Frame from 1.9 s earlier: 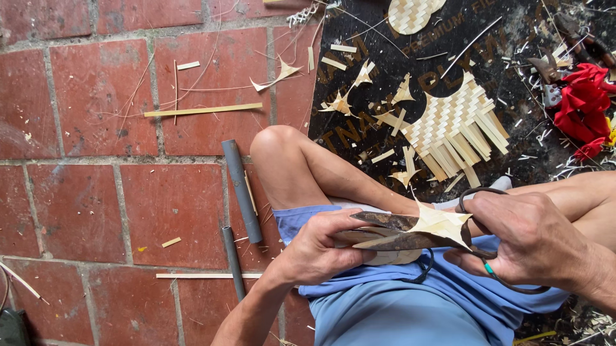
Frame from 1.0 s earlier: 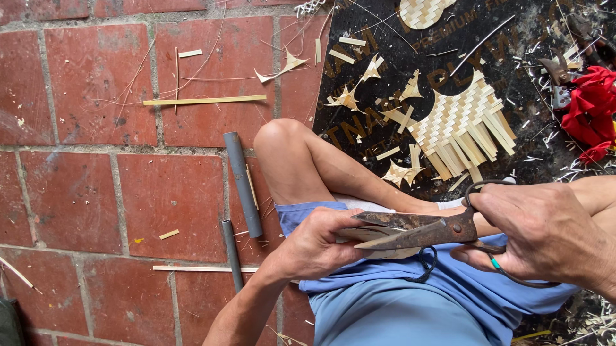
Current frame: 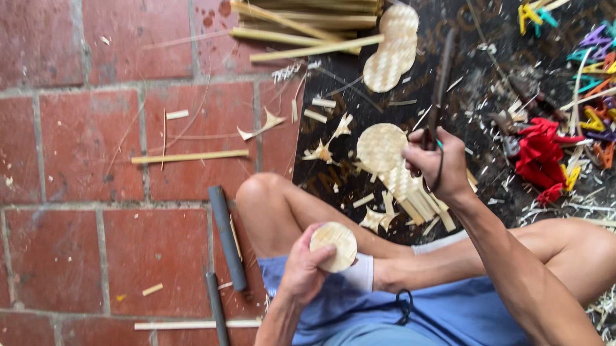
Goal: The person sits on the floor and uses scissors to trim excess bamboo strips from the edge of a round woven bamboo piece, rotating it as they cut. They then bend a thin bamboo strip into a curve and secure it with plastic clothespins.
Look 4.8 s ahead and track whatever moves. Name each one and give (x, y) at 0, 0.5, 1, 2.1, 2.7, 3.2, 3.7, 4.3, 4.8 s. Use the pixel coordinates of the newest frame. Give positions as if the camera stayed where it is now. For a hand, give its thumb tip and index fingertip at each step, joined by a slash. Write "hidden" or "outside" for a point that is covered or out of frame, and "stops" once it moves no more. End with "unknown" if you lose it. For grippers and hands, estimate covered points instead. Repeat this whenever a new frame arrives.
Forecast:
large metal scissors: (435, 120) (392, 156) (473, 226) (504, 237) (515, 242) (401, 188) (340, 202) (363, 183) (361, 204)
woven bamboo disc with dark rim: (333, 247) (349, 227) (412, 236) (433, 229) (455, 227) (351, 224) (317, 244) (326, 248) (334, 252)
plain woven bamboo disc: (382, 147) (378, 63) stops
woven bamboo mat with loose strip ends: (414, 187) (414, 187) (414, 187) (311, 127) (202, 123) (301, 241) (290, 242) (306, 231) (297, 244)
long yellow bamboo strip: (190, 157) (190, 157) (190, 157) (190, 157) (190, 157) (190, 157) (190, 157) (25, 152) (58, 179)
left hand: (334, 246)/(332, 225) (346, 224)/(347, 214) (418, 198)/(406, 183) (280, 135)/(286, 125) (178, 124)/(180, 116) (278, 250)/(286, 242) (262, 279)/(269, 260) (78, 121)/(59, 98) (198, 251)/(203, 240)
right hand: (404, 149)/(411, 141) (387, 185)/(387, 189) (435, 246)/(438, 238) (455, 239)/(457, 233) (473, 238)/(474, 241) (376, 220)/(374, 214) (328, 235)/(328, 228) (317, 221)/(316, 217) (346, 244)/(340, 238)

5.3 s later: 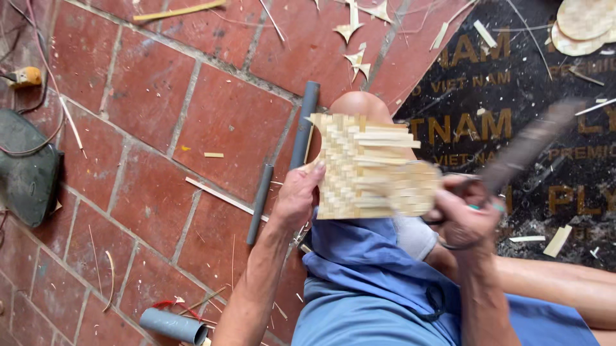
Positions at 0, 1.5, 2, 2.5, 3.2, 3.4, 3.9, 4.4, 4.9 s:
large metal scissors: (501, 171) (381, 154) (486, 177) (546, 198) (555, 195) (557, 191) (554, 188) (555, 205) (508, 216)
woven bamboo disc with dark rim: (414, 188) (346, 189) (334, 177) (407, 187) (422, 189) (423, 190) (423, 189) (394, 176) (446, 141)
woven bamboo mat with loose strip ends: (361, 165) (355, 171) (351, 150) (435, 155) (446, 154) (446, 153) (446, 153) (412, 142) (454, 102)
left hand: (323, 165)/(341, 162) (332, 179)/(343, 189) (317, 173)/(325, 194) (380, 192)/(379, 217) (391, 198)/(418, 194) (392, 200)/(418, 197) (396, 200)/(413, 182) (387, 176)/(384, 152) (437, 143)/(448, 130)
right hand: (437, 191)/(439, 185) (365, 183)/(377, 176) (433, 177)/(447, 176) (435, 203)/(464, 187) (452, 203)/(479, 182) (452, 205)/(478, 180) (455, 203)/(479, 179) (476, 205)/(499, 183) (475, 258)/(478, 213)

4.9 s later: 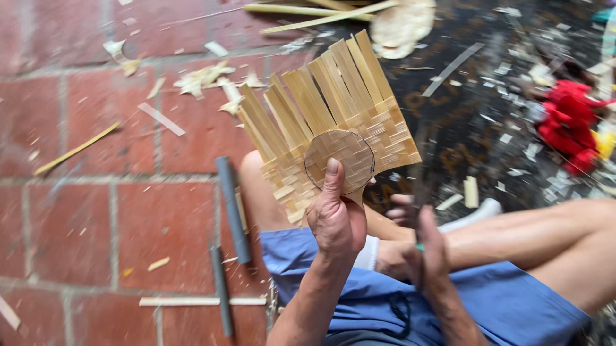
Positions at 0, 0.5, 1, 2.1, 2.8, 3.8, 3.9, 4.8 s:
large metal scissors: (421, 197) (431, 211) (422, 218) (420, 224) (425, 238) (425, 235) (424, 239) (428, 247)
woven bamboo disc with dark rim: (339, 161) (398, 175) (393, 184) (384, 200) (391, 208) (386, 215) (384, 217) (381, 231)
woven bamboo mat with loose strip ends: (327, 130) (391, 138) (389, 146) (392, 162) (406, 169) (399, 181) (398, 179) (382, 184)
left hand: (331, 167)/(338, 151) (394, 179)/(406, 188) (388, 188)/(385, 174) (379, 203)/(380, 193) (386, 211)/(383, 194) (384, 216)/(382, 199) (380, 219)/(382, 201) (379, 233)/(381, 211)
right hand: (412, 247)/(402, 204) (424, 244)/(409, 201) (429, 266)/(404, 224) (427, 268)/(392, 228) (425, 274)/(404, 254) (440, 274)/(405, 252) (435, 279)/(407, 251) (460, 290)/(412, 242)

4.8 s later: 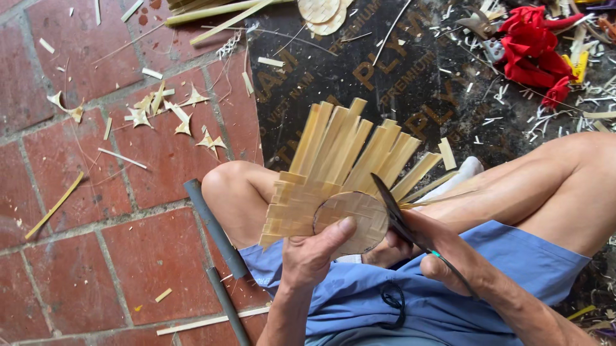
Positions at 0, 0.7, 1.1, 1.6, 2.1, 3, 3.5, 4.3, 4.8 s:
large metal scissors: (402, 226) (409, 229) (412, 231) (414, 233) (405, 237) (416, 215) (387, 156) (427, 154) (393, 202)
woven bamboo disc with dark rim: (351, 222) (359, 232) (359, 236) (359, 247) (355, 255) (335, 240) (332, 208) (330, 156) (283, 156)
woven bamboo mat with loose strip ends: (342, 173) (348, 179) (351, 182) (357, 195) (362, 201) (336, 179) (322, 158) (359, 117) (313, 111)
left hand: (348, 225)/(348, 201) (355, 231)/(357, 201) (358, 235)/(362, 204) (358, 247)/(362, 214) (355, 253)/(364, 219) (327, 232)/(338, 210) (315, 199)/(319, 169) (330, 156)/(324, 143) (284, 157)/(277, 147)
right hand: (435, 268)/(391, 221) (426, 273)/(401, 238) (434, 268)/(394, 224) (437, 272)/(407, 234) (427, 275)/(398, 227) (454, 257)/(424, 202) (362, 198)/(368, 173) (356, 167)/(375, 155) (379, 226)/(381, 198)

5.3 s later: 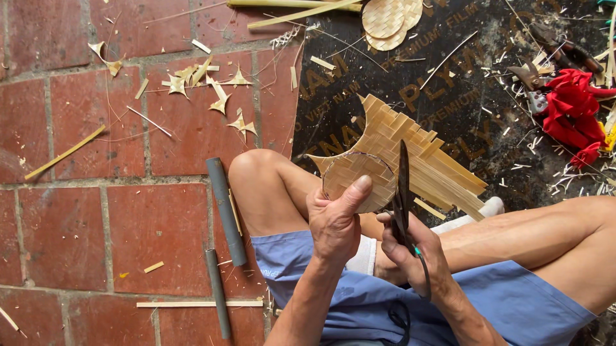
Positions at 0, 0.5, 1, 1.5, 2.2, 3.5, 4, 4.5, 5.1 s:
large metal scissors: (402, 211) (407, 222) (409, 224) (408, 224) (410, 223) (416, 239) (417, 245) (428, 249) (427, 247)
woven bamboo disc with dark rim: (358, 182) (365, 192) (365, 201) (362, 203) (361, 204) (372, 228) (369, 238) (379, 250) (371, 256)
woven bamboo mat with loose strip ends: (409, 159) (415, 169) (421, 183) (423, 185) (427, 189) (442, 214) (375, 153) stops
left hand: (362, 184)/(362, 168) (370, 195)/(375, 184) (371, 204)/(375, 188) (368, 206)/(375, 191) (370, 209)/(377, 194) (376, 237)/(387, 222) (376, 247)/(387, 228) (384, 262)/(397, 243) (376, 267)/(385, 250)
right hand: (386, 243)/(381, 218) (393, 253)/(392, 230) (400, 260)/(395, 236) (404, 264)/(394, 243) (413, 264)/(399, 241) (433, 294)/(412, 268) (431, 278)/(415, 263) (443, 282)/(426, 259) (441, 277)/(430, 257)

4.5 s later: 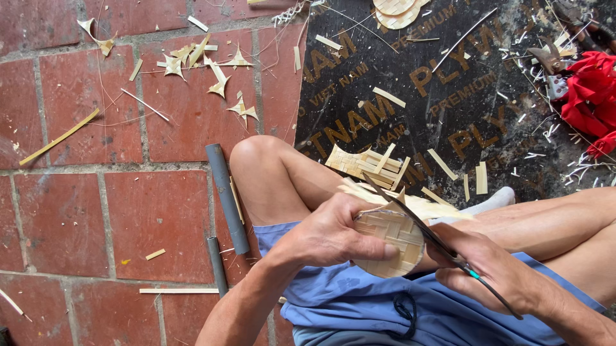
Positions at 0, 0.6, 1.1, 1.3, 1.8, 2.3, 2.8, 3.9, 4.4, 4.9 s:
large metal scissors: (435, 240) (434, 238) (441, 233) (491, 172) (484, 180) (436, 191) (394, 204) (405, 209) stops
woven bamboo disc with dark rim: (387, 242) (378, 248) (362, 235) (365, 222) (380, 183) (342, 177) (351, 182) (359, 195) (358, 204) (357, 207)
left hand: (393, 255)/(405, 235) (383, 260)/(392, 241) (368, 247)/(380, 228) (374, 230)/(384, 214) (355, 203)/(377, 178) (342, 178)/(345, 166) (356, 183)/(363, 177) (367, 198)/(373, 184) (368, 208)/(375, 195) (364, 213)/(372, 196)
right hand: (450, 274)/(434, 250) (448, 268)/(437, 248) (463, 267)/(440, 232) (442, 233)/(430, 213) (404, 197)/(420, 184) (382, 207)/(388, 186) (380, 240)/(374, 206) (405, 248)/(393, 221) (410, 246)/(410, 232) (418, 248)/(398, 224)

